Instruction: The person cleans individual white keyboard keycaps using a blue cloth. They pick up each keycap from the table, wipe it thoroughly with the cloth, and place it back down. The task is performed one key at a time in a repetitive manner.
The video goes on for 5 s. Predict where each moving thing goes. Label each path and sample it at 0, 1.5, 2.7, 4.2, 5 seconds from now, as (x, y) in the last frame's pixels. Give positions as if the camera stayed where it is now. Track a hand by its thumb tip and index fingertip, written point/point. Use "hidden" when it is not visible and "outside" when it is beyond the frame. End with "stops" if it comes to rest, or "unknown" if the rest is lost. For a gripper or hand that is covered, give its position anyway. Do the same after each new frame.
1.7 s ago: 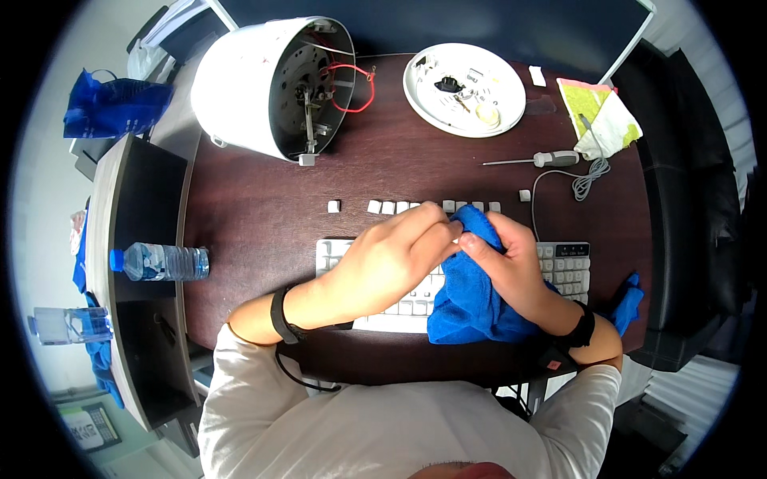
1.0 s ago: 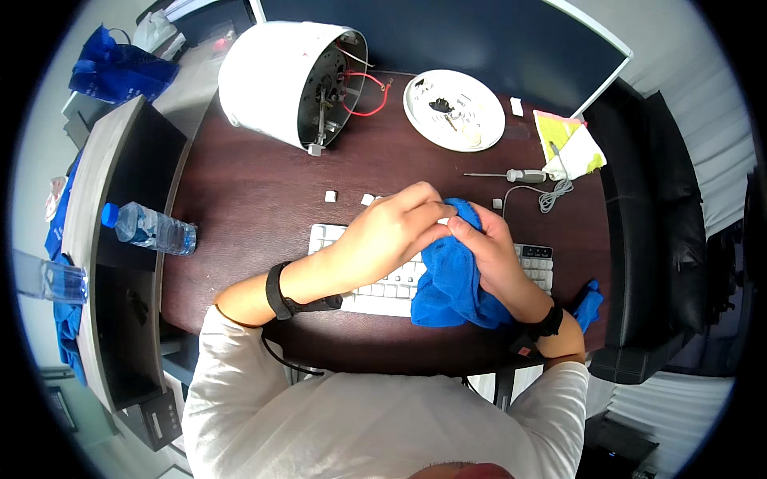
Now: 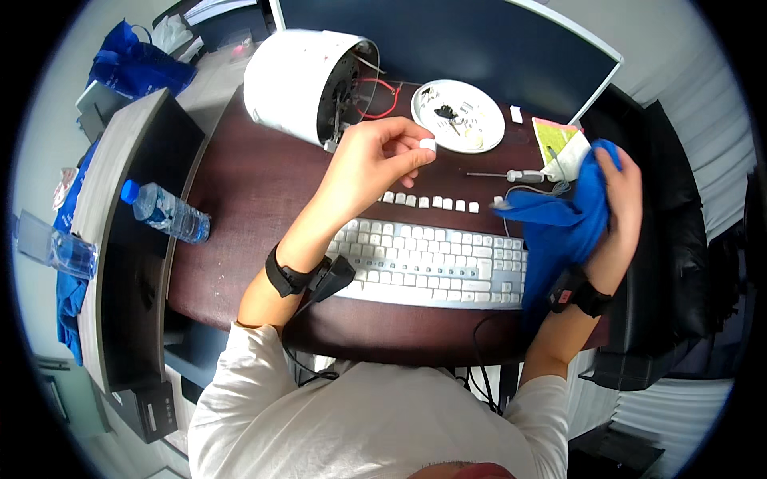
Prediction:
blue microfiber cloth: (566, 228) (594, 223) (480, 244) (481, 237) (484, 243)
white keycap: (428, 145) (436, 136) (469, 216) (468, 222) (477, 221)
left hand: (430, 156)/(429, 145) (438, 150)/(437, 131) (468, 221)/(470, 218) (473, 231)/(479, 226) (477, 229)/(484, 226)
right hand: (602, 150)/(602, 148) (662, 214)/(662, 195) (465, 232)/(478, 214) (465, 240)/(482, 218) (471, 243)/(493, 223)

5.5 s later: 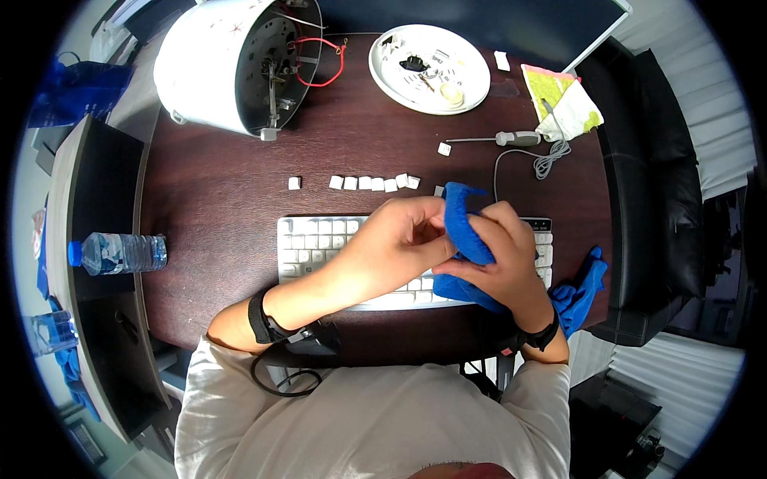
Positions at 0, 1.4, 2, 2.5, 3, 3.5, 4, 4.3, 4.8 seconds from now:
blue microfiber cloth: (467, 239) (475, 244) (478, 240) (480, 242) (498, 253) (575, 268) (563, 249) (558, 243) (553, 240)
white keycap: hidden (461, 233) (466, 240) (468, 241) (475, 239) (292, 168) (311, 169) (316, 171) (318, 181)
left hand: (459, 246)/(469, 242) (460, 227)/(468, 242) (462, 227)/(474, 235) (464, 229)/(475, 236) (472, 255)/(485, 238) (302, 174)/(306, 162) (317, 178)/(315, 163) (324, 182)/(314, 168) (306, 197)/(300, 172)
right hand: (440, 264)/(461, 220) (455, 244)/(477, 225) (468, 245)/(486, 238) (472, 244)/(491, 238) (484, 249)/(505, 241) (648, 256)/(657, 237) (620, 207)/(630, 190) (607, 200)/(616, 186) (602, 196)/(612, 182)

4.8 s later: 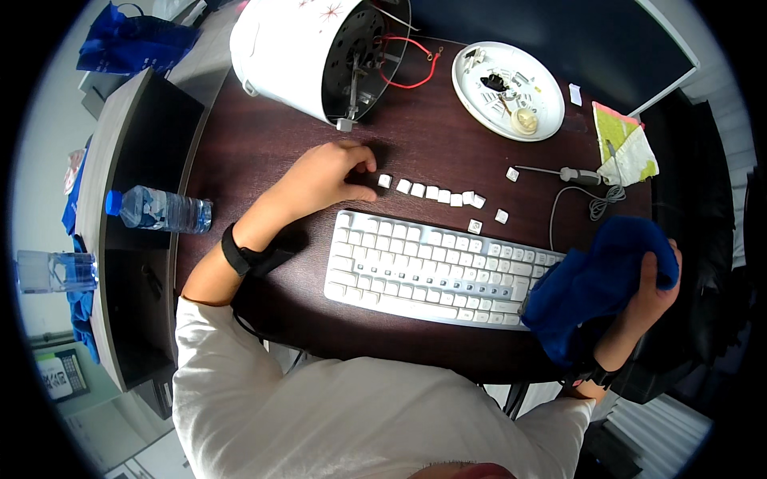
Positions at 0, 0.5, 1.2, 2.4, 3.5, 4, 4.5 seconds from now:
blue microfiber cloth: (596, 283) (594, 281) (589, 278) (581, 273) (595, 276) stops
white keycap: (385, 181) (385, 181) (378, 180) (368, 181) stops
white keycap: (512, 174) (512, 174) (512, 174) (512, 174) hidden (517, 175) (540, 209)
white keycap: (475, 225) (475, 225) (475, 225) (506, 240) hidden (502, 215) (502, 215)
white keycap: (501, 216) (501, 216) (501, 216) (501, 216) (521, 221) stops
left hand: (370, 195)/(368, 169) (354, 182)/(357, 169) (373, 187)/(380, 175) (502, 246)/(506, 239) (525, 221)/(526, 214) (507, 181)/(513, 169) (532, 205)/(536, 202)
right hand: (648, 250)/(659, 238) (645, 249)/(656, 235) (635, 243)/(642, 235) (616, 249)/(624, 233) (622, 250)/(629, 241) stops

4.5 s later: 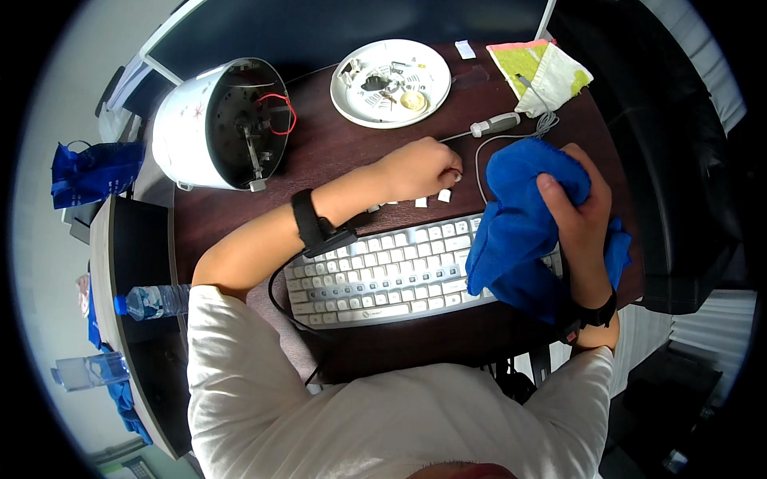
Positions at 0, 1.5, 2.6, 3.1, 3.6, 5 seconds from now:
blue microfiber cloth: (521, 218) (510, 224) (465, 301) (441, 264) (446, 256) (446, 255)
white keycap: hidden (325, 212) (405, 269) (400, 258) (409, 253) (409, 236)
left hand: (451, 177)/(458, 172) (323, 219)/(326, 202) (411, 282)/(410, 261) (407, 271)/(405, 256) (414, 266)/(416, 253) (411, 246)/(419, 240)
right hand: (541, 178)/(548, 161) (536, 178)/(546, 148) (471, 311)/(466, 281) (424, 278)/(427, 246) (424, 272)/(431, 244) (430, 254)/(438, 241)

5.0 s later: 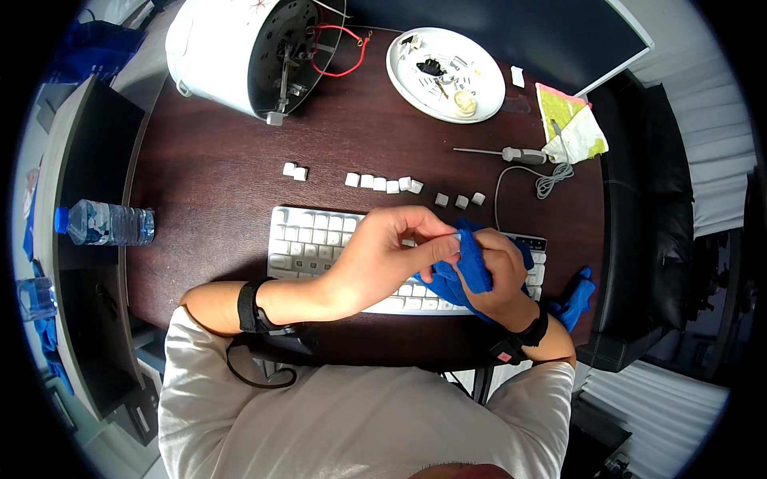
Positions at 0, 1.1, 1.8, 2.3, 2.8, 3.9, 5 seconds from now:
left hand: (453, 246)/(457, 243) (451, 260)/(454, 239) (448, 248)/(452, 222) (448, 258)/(456, 238) (443, 263)/(448, 215) (448, 275)/(461, 249) (449, 256)/(460, 235)
right hand: (450, 257)/(470, 248) (448, 270)/(456, 238) (463, 263)/(489, 255) (464, 253)/(467, 218) (446, 276)/(455, 248) (458, 279)/(462, 252) (467, 282)/(479, 261)

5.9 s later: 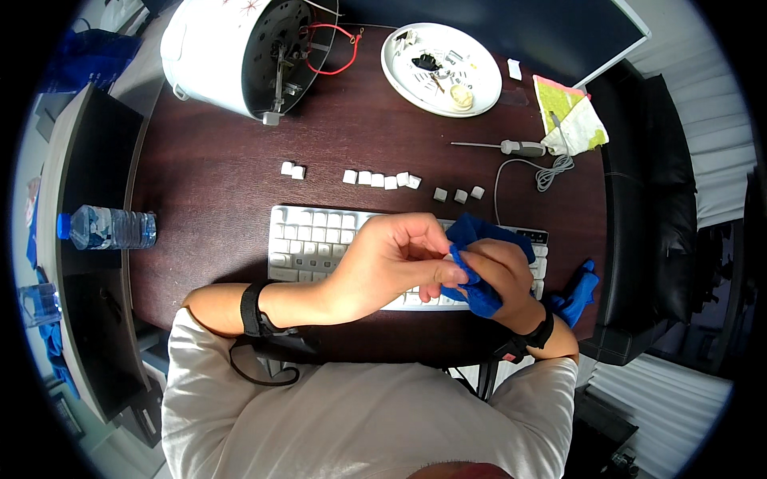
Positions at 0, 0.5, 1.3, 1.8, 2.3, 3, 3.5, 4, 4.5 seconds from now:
blue microfiber cloth: (475, 273) (477, 276) (478, 273) (473, 272) (476, 270) (465, 251) (470, 242) (470, 245) (475, 237)
white keycap: (449, 256) (451, 257) (453, 259) hidden hidden (448, 246) (457, 251) (466, 255) (474, 258)
left hand: (454, 275)/(450, 263) (456, 276)/(445, 272) (459, 274)/(453, 267) (450, 281)/(439, 273) (446, 305)/(439, 294) (456, 260)/(439, 263) (450, 264)/(432, 267) (461, 281)/(444, 280) (456, 284)/(449, 263)
right hand: (453, 279)/(461, 255) (454, 280)/(464, 259) (457, 275)/(467, 252) (444, 289)/(447, 253) (451, 295)/(452, 272) (465, 238)/(477, 219) (456, 273)/(467, 249) (451, 276)/(467, 257) (461, 272)/(476, 241)

